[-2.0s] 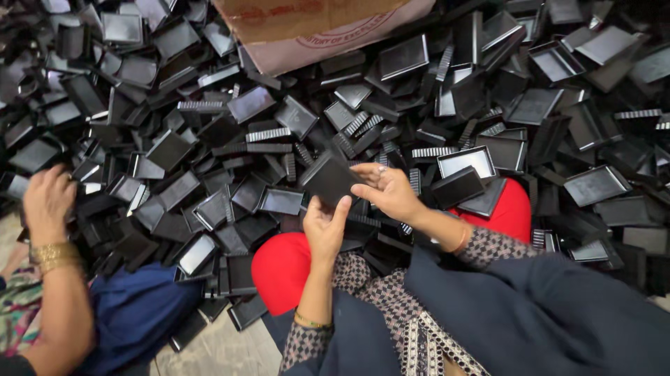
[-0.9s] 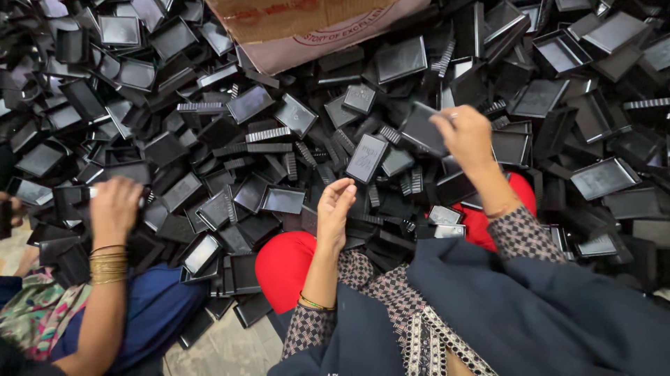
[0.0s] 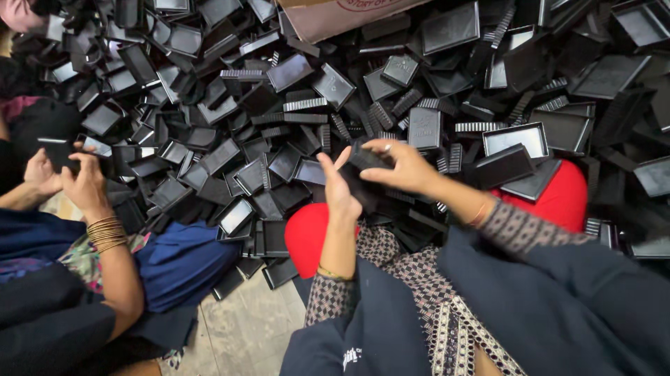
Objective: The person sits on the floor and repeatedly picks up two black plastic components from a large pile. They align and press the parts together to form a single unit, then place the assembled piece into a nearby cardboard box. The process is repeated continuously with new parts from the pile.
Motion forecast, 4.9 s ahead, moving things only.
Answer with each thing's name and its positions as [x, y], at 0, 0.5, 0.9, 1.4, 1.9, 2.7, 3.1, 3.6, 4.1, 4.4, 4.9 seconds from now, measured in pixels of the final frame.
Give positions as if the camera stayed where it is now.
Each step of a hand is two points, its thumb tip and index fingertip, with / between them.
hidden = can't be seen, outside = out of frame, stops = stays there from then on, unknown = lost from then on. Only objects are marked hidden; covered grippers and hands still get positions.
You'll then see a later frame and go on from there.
black plastic tray half: [358, 188] [349, 181] [410, 21] hidden hidden hidden hidden hidden hidden hidden hidden
black ribbed plastic half: [367, 162] [355, 176] [413, 10] hidden hidden hidden hidden hidden hidden hidden hidden
black ribbed plastic half: [424, 127] [424, 127] [424, 127] [405, 139] [358, 189] [373, 192] [361, 189] [361, 183] hidden hidden hidden
black plastic tray half: hidden hidden hidden hidden hidden [378, 161] [373, 176] [363, 176] hidden hidden hidden
left hand: [320, 158]/[350, 147] [312, 166]/[335, 155] [291, 169]/[307, 153] [366, 161]/[366, 158] [347, 167]/[340, 160] [370, 158]/[372, 158] [325, 161]/[353, 151] [364, 170]/[350, 146] [291, 134]/[293, 130] [313, 126]/[323, 122] [316, 127]/[304, 119]
right hand: [369, 176]/[367, 150] [367, 193]/[366, 168] [406, 39]/[389, 21] [404, 144]/[425, 141] [404, 105]/[413, 91] [396, 165]/[394, 154] [375, 191]/[375, 163] [376, 187]/[371, 168] outside [323, 105]/[332, 78] [320, 120]/[315, 108]

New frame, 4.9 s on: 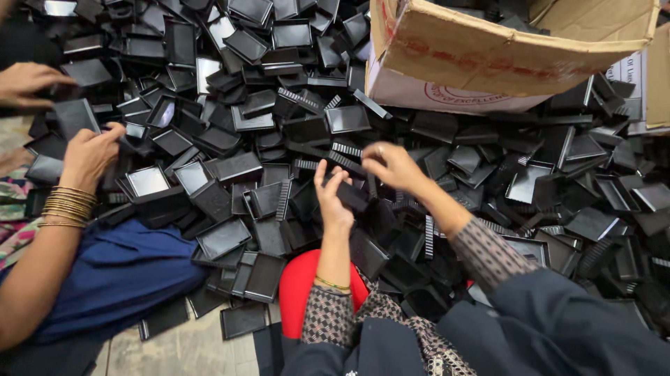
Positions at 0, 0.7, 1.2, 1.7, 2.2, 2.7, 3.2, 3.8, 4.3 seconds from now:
black plastic tray half: [351, 195] [375, 217] [371, 211] hidden hidden hidden hidden hidden hidden
black ribbed plastic half: [351, 159] [378, 199] [374, 204] hidden hidden hidden hidden hidden hidden
black plastic tray half: [348, 119] [348, 119] [348, 119] [348, 119] [361, 106] [332, 208] [359, 204] [359, 210] hidden
black ribbed plastic half: hidden hidden hidden hidden hidden [346, 153] [362, 180] [362, 204] hidden
left hand: [340, 176]/[326, 163] [337, 182]/[364, 172] [331, 186]/[361, 186] [314, 178]/[338, 175] [324, 169]/[338, 167] [315, 174]/[314, 176] [335, 177]/[354, 174] [324, 185]/[343, 189] [323, 179]/[343, 181]
right hand: [359, 172]/[357, 159] [386, 223]/[388, 198] [386, 230]/[390, 207] [493, 35]/[502, 20] [364, 116]/[364, 112] [350, 167]/[352, 141] [361, 201]/[368, 171] [372, 230]/[375, 207] [456, 63]/[465, 60]

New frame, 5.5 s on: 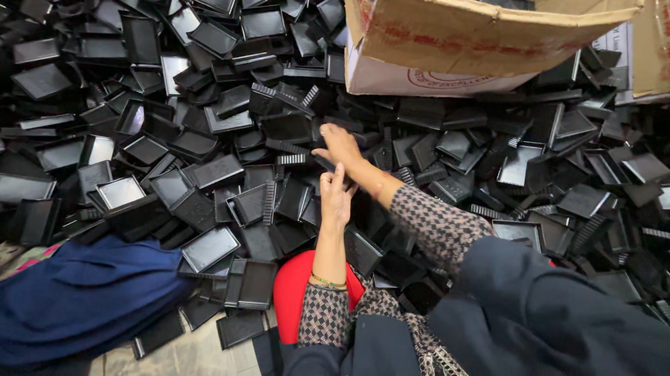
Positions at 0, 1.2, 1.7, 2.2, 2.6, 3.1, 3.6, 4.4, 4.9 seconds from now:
black plastic tray half: [343, 186] [353, 210] [356, 206] hidden hidden hidden hidden hidden hidden
black ribbed plastic half: [333, 134] [357, 197] [358, 198] hidden hidden hidden hidden hidden hidden
black plastic tray half: hidden hidden hidden hidden [467, 150] [366, 199] [347, 201] [379, 223] [393, 225]
black ribbed plastic half: hidden hidden hidden hidden hidden hidden [406, 151] [393, 211] [396, 219]
left hand: [338, 162]/[336, 171] [312, 176]/[336, 165] [320, 177]/[344, 185] [314, 172]/[340, 169] [339, 172]/[356, 175] [370, 198]/[376, 177] [327, 172]/[336, 172] [352, 191]/[375, 181] [405, 213]/[386, 180]
right hand: [305, 145]/[312, 117] [361, 214]/[358, 191] [372, 220]/[375, 202] [481, 74]/[493, 72] [438, 145]/[437, 132] [385, 152]/[390, 128] [395, 161]/[412, 131] [398, 239]/[400, 215] [409, 235]/[402, 213]

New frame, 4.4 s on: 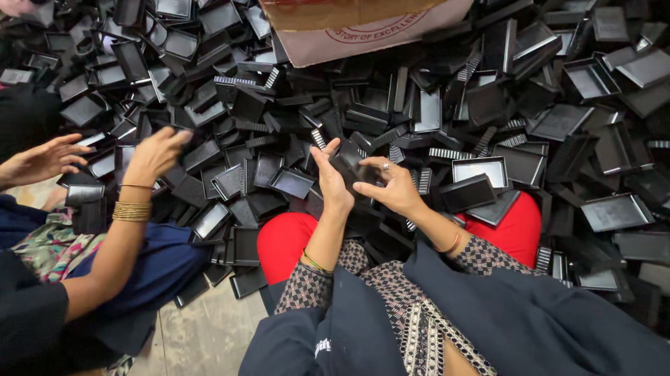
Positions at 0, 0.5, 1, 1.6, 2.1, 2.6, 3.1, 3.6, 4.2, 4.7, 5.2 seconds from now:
black plastic tray half: hidden hidden hidden [327, 149] [340, 175] [344, 178] hidden hidden hidden hidden hidden
black ribbed plastic half: hidden hidden hidden [345, 155] [350, 167] [347, 171] hidden hidden hidden hidden hidden
black plastic tray half: hidden hidden hidden hidden hidden hidden hidden [394, 116] [328, 195] [338, 192] [347, 182]
black ribbed plastic half: hidden hidden hidden hidden hidden hidden hidden hidden hidden [379, 133] [356, 168]
left hand: [311, 151]/[337, 139] [348, 162]/[330, 135] [306, 174]/[305, 164] [329, 139]/[324, 131] [309, 152]/[331, 139] [346, 163]/[332, 136] [309, 177]/[308, 170] [328, 183]/[326, 179] [302, 173]/[325, 165] [330, 165]/[336, 164] [317, 153]/[335, 145]
right hand: [357, 189]/[359, 166] [362, 183]/[357, 164] [373, 49]/[376, 15] [345, 171]/[344, 144] [354, 191]/[351, 164] [359, 186]/[355, 166] [384, 28]/[391, 23] [374, 125]/[378, 119] [373, 93]/[395, 65] [385, 114]/[381, 109] [358, 187]/[359, 158]

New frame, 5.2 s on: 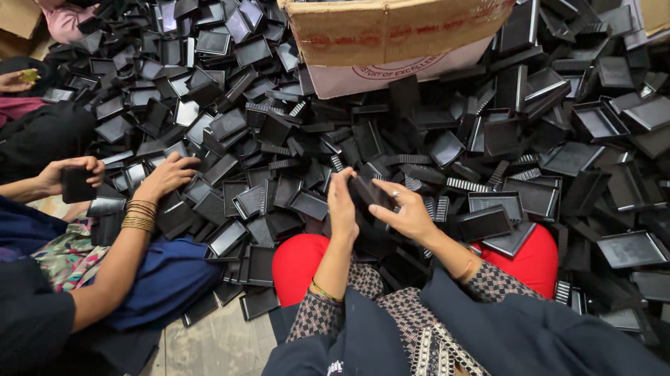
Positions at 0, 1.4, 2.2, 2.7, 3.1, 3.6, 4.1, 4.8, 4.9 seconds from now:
black plastic tray half: hidden hidden [350, 225] [370, 225] [353, 218] [361, 216] hidden hidden hidden
black ribbed plastic half: hidden hidden [399, 120] [374, 184] [362, 208] [363, 210] hidden hidden hidden
left hand: [334, 177]/[351, 171] [331, 202]/[332, 195] [339, 205]/[335, 199] [367, 191]/[373, 187] [316, 188]/[346, 178] [364, 202]/[353, 176] [315, 200]/[313, 192] [320, 208]/[292, 181] [300, 204]/[305, 192]
right hand: [373, 212]/[375, 183] [392, 168]/[396, 152] [377, 152]/[377, 135] [392, 203]/[401, 180] [367, 228]/[367, 198] [375, 224]/[370, 203] [383, 71]/[397, 63] [305, 141]/[306, 132] [307, 134]/[304, 120]

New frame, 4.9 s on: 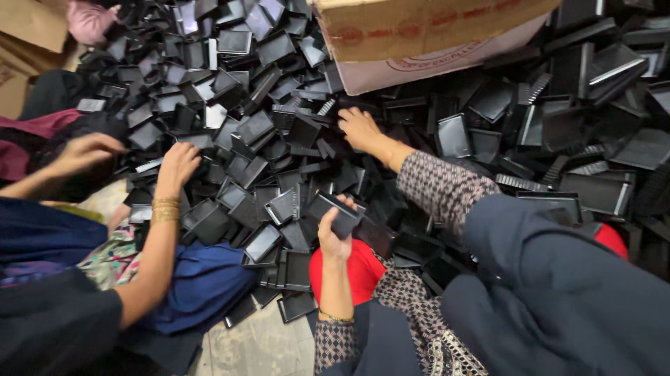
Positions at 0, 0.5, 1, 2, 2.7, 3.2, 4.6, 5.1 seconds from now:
black plastic tray half: [336, 214] [394, 219] [394, 218] hidden hidden hidden hidden hidden
black ribbed plastic half: hidden [396, 191] [402, 205] hidden hidden hidden hidden hidden
black plastic tray half: hidden hidden hidden hidden [379, 207] [396, 233] hidden hidden
black ribbed plastic half: hidden hidden hidden hidden [423, 167] [406, 211] hidden hidden
left hand: [333, 207]/[336, 192] [379, 190]/[384, 185] [349, 185]/[380, 169] [364, 198]/[366, 193] [369, 186]/[363, 172] [370, 189]/[401, 191] [332, 204]/[346, 185] [386, 195]/[382, 187]
right hand: [337, 133]/[333, 118] [407, 186]/[400, 161] [404, 228]/[403, 194] [453, 37]/[463, 33] [423, 183]/[434, 169] [426, 230]/[423, 206] [482, 92]/[492, 75] [474, 165]/[475, 151]

